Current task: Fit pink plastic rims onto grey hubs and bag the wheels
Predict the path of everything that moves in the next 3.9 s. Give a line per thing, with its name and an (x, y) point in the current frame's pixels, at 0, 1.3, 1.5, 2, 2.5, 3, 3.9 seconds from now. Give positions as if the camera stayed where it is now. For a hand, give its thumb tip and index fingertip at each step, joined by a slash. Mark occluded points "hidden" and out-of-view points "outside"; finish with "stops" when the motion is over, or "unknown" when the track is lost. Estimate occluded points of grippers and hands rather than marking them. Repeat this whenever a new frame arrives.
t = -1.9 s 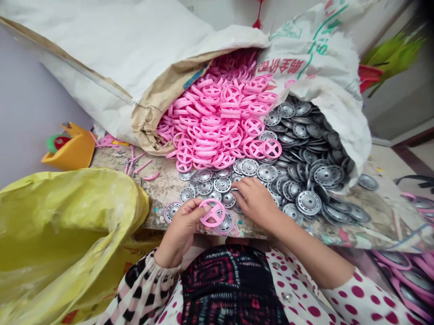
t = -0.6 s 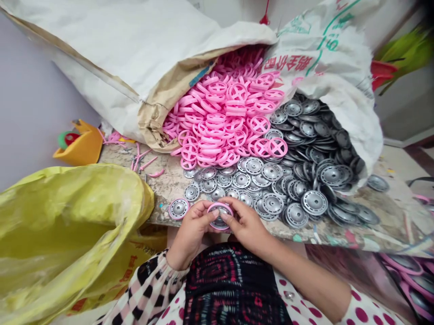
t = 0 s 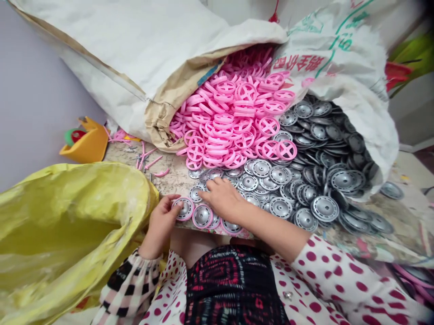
pink plastic rim: hidden (223, 158) (240, 163) (253, 179) (256, 188) (262, 199) (203, 218)
grey wheel hub: (205, 187) (260, 216) (274, 204) (269, 182) (269, 191) (262, 202) (203, 217)
pink plastic rim: hidden hidden hidden (248, 175) (248, 175) (248, 175) (235, 183)
left hand: (185, 202)/(180, 196) (235, 168)/(230, 169) (239, 178)/(235, 178) (246, 190)/(246, 185) (258, 188)/(255, 186) (262, 204)/(261, 196) (202, 210)/(202, 205)
right hand: (208, 198)/(202, 197) (265, 219)/(258, 218) (278, 200)/(274, 200) (272, 177)/(272, 182) (272, 185)/(273, 188) (262, 199)/(257, 191) (242, 196)/(239, 191)

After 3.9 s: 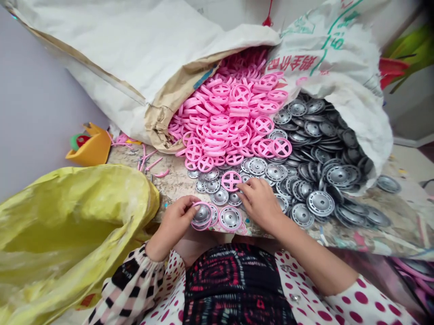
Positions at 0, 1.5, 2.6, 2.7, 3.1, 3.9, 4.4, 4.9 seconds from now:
pink plastic rim: (231, 181) (204, 193) (218, 201) (220, 204) (213, 205) (184, 207) stops
grey wheel hub: hidden (227, 190) (220, 202) (221, 205) (214, 207) (184, 206) (184, 208) (186, 209)
left hand: (200, 207)/(201, 203) (198, 196)/(195, 189) (221, 201)/(215, 195) (222, 203)/(217, 199) (212, 204)/(209, 199) (179, 200)/(181, 193) (188, 205)/(182, 198) (191, 208)/(185, 198)
right hand: (239, 193)/(236, 189) (228, 194)/(229, 189) (225, 201)/(225, 190) (225, 204)/(225, 190) (224, 211)/(222, 199) (202, 229)/(196, 206) (205, 232)/(196, 208) (207, 234)/(196, 217)

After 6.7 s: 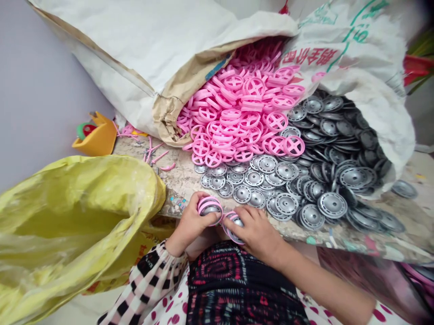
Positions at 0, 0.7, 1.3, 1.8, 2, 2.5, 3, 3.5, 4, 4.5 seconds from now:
stack of pink and grey wheels: (210, 209) (206, 211) (184, 213) (75, 223) hidden hidden hidden hidden hidden hidden
stack of pink and grey wheels: (234, 227) (231, 220) (201, 213) (144, 208) (63, 227) hidden hidden hidden hidden hidden
left hand: (218, 214)/(209, 198) (214, 207)/(207, 196) (185, 202)/(193, 197) (72, 215)/(71, 204) unknown
right hand: (238, 234)/(223, 219) (231, 230)/(219, 208) (197, 220)/(188, 198) (122, 210)/(138, 192) (51, 210)/(74, 205) (171, 250)/(173, 239) (269, 250)/(258, 235) (334, 295)/(314, 266) (337, 275)/(319, 259) (319, 256)/(310, 254)

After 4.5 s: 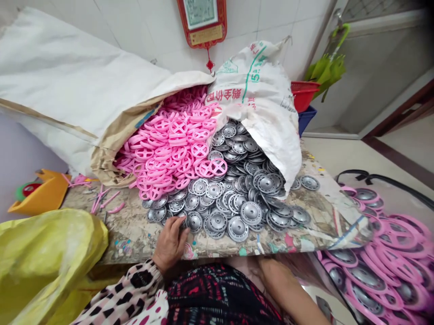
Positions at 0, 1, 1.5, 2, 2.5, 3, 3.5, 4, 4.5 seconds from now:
pink plastic rim: (218, 167) (218, 167) (214, 170) (214, 171) (199, 217) (183, 224) (183, 221) (170, 233) (164, 244)
grey wheel hub: hidden hidden hidden hidden hidden (202, 195) (190, 200) (160, 238) (156, 247)
left hand: (185, 229)/(186, 217) (187, 242)/(191, 231) (188, 249)/(192, 239) (187, 244)/(192, 235) (188, 230)/(193, 217) (181, 222)/(186, 217) (180, 217)/(185, 215) (172, 230)/(178, 225) (167, 237)/(173, 235)
right hand: (261, 270)/(258, 269) (203, 241)/(202, 242) (210, 173)/(219, 162) (211, 175)/(219, 164) (199, 227)/(197, 207) (209, 200)/(211, 189) (202, 197)/(204, 186) (180, 233)/(179, 219) (171, 243)/(172, 229)

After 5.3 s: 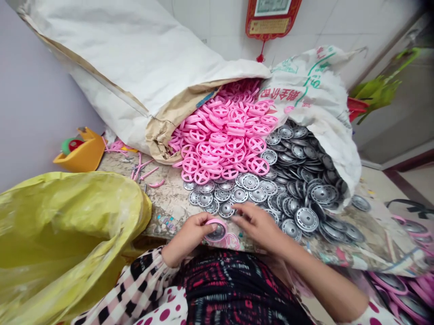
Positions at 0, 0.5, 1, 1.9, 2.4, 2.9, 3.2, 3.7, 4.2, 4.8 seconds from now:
pink plastic rim: (216, 229) (200, 223) (200, 222) stops
grey wheel hub: (216, 231) (200, 223) (200, 222) stops
pink plastic rim: (259, 166) (259, 165) (230, 208) (227, 208) (237, 223) (226, 231) (224, 229) stops
grey wheel hub: hidden (239, 195) (242, 193) (228, 209) (236, 226) (225, 232) (224, 230) stops
pink plastic rim: hidden hidden hidden hidden hidden hidden hidden (202, 176) (202, 172) (220, 176)
grey wheel hub: hidden hidden hidden hidden hidden (242, 214) (239, 209) (230, 211) (237, 217) (238, 207)
left hand: (219, 227)/(218, 224) (201, 216)/(203, 209) (223, 210)/(224, 206) (229, 212)/(224, 207) (240, 225)/(233, 217) (227, 232)/(228, 222) (220, 231)/(223, 218) (230, 211)/(224, 218) (204, 175)/(205, 167) (217, 183)/(215, 181)
right hand: (235, 214)/(231, 207) (262, 171)/(262, 172) (242, 198)/(241, 193) (237, 227)/(226, 221) (238, 219)/(236, 216) (241, 222)/(236, 219) (232, 217)/(228, 212) (240, 223)/(233, 214) (243, 217)/(242, 209) (243, 207)/(243, 201)

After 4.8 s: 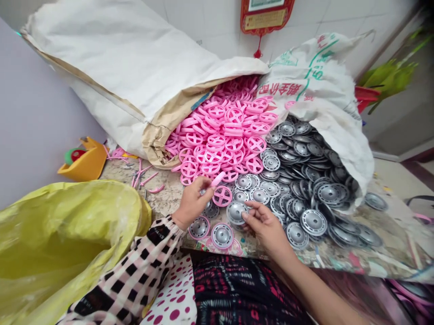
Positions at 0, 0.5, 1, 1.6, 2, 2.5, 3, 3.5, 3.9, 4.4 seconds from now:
pink plastic rim: (217, 181) (231, 212) (230, 221) (207, 221) (204, 230) (202, 232) stops
grey wheel hub: (237, 213) (229, 213) (230, 223) (207, 221) (204, 230) (202, 232) stops
pink plastic rim: (222, 195) (222, 195) (222, 195) (222, 195) (223, 199) (221, 211) (200, 215) (189, 210) (205, 212) (218, 225)
grey wheel hub: hidden hidden hidden hidden hidden hidden (222, 198) (221, 199) (214, 208) (218, 228)
left hand: (215, 188)/(213, 185) (232, 213)/(231, 206) (232, 223)/(230, 217) (208, 220)/(211, 213) (203, 226)/(204, 218) (199, 223)/(201, 214) (198, 215)/(196, 210) (185, 212)/(184, 210) (205, 212)/(203, 206) (219, 225)/(215, 220)
right hand: (242, 213)/(243, 205) (238, 212)/(237, 199) (234, 220)/(229, 212) (230, 218)/(226, 214) (229, 211)/(229, 212) (231, 219)/(229, 222) (225, 215)/(220, 214) (218, 213)/(215, 212) (223, 206)/(222, 203) (221, 221)/(218, 217)

